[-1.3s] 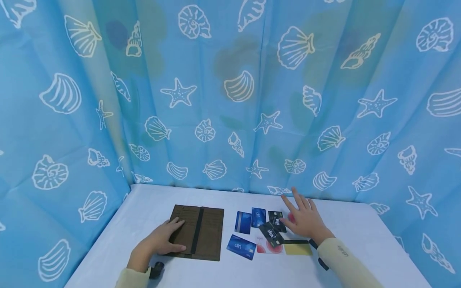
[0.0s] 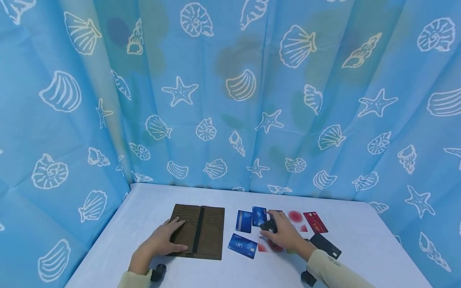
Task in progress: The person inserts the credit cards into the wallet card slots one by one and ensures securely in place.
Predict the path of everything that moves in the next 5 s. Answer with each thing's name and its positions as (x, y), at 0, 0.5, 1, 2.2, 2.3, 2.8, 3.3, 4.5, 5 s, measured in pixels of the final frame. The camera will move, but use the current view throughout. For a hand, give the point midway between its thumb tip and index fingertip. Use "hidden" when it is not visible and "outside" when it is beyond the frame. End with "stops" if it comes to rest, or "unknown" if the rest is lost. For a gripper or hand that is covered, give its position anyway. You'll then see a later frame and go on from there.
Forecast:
black VIP card: (269, 228) (270, 228) (266, 228) (268, 229) (265, 227) (252, 215) (234, 211) (207, 204) (201, 207)
right hand: (266, 218) (269, 223) (268, 223) (264, 218) (263, 215) (251, 203) (235, 199) (213, 194) (210, 198)

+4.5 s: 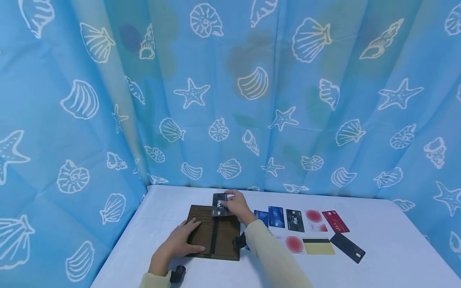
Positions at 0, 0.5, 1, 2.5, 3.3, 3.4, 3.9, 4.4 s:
black VIP card: (222, 205) (216, 207) (212, 209) (206, 214) (205, 216) (205, 216) stops
right hand: (227, 194) (224, 199) (221, 201) (214, 206) (212, 209) (212, 210) (211, 215) (211, 217)

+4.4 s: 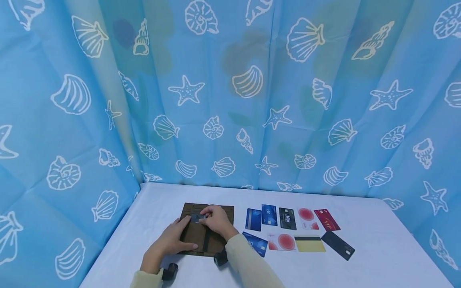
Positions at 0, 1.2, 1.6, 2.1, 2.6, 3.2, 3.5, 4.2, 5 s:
right hand: (205, 214) (201, 220) (201, 221) (201, 222) (201, 223) (200, 225) (200, 224) (201, 224) (202, 214)

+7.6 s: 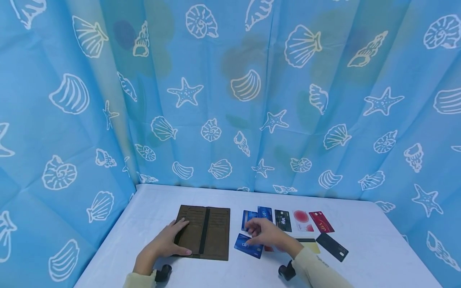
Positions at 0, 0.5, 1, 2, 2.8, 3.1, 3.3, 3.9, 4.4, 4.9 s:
blue VIP card: (249, 246) (248, 246) (247, 246) (246, 239) (236, 214) (230, 213) (226, 211) (211, 206) (201, 207) (200, 208)
right hand: (248, 231) (245, 237) (244, 238) (243, 230) (237, 205) (234, 203) (231, 200) (219, 196) (212, 199) (211, 200)

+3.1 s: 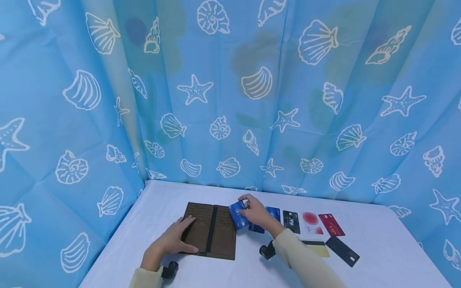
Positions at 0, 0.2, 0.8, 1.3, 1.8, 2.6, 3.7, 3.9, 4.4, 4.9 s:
blue VIP card: (239, 214) (234, 212) (219, 206) (209, 207) (208, 208) (205, 210) (203, 215) (202, 215) (202, 218) (201, 219)
right hand: (242, 202) (239, 200) (226, 195) (220, 198) (219, 199) (214, 202) (211, 212) (211, 212) (208, 217) (208, 219)

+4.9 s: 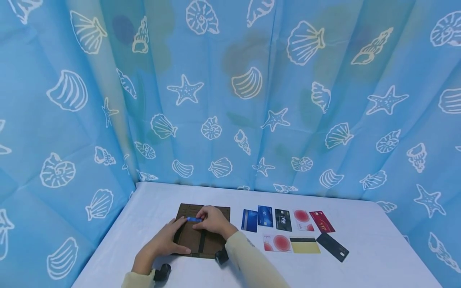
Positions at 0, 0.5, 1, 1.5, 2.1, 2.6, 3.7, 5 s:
right hand: (200, 220) (200, 220) (201, 221) (201, 221) (201, 217) (212, 212) (234, 204) (251, 208)

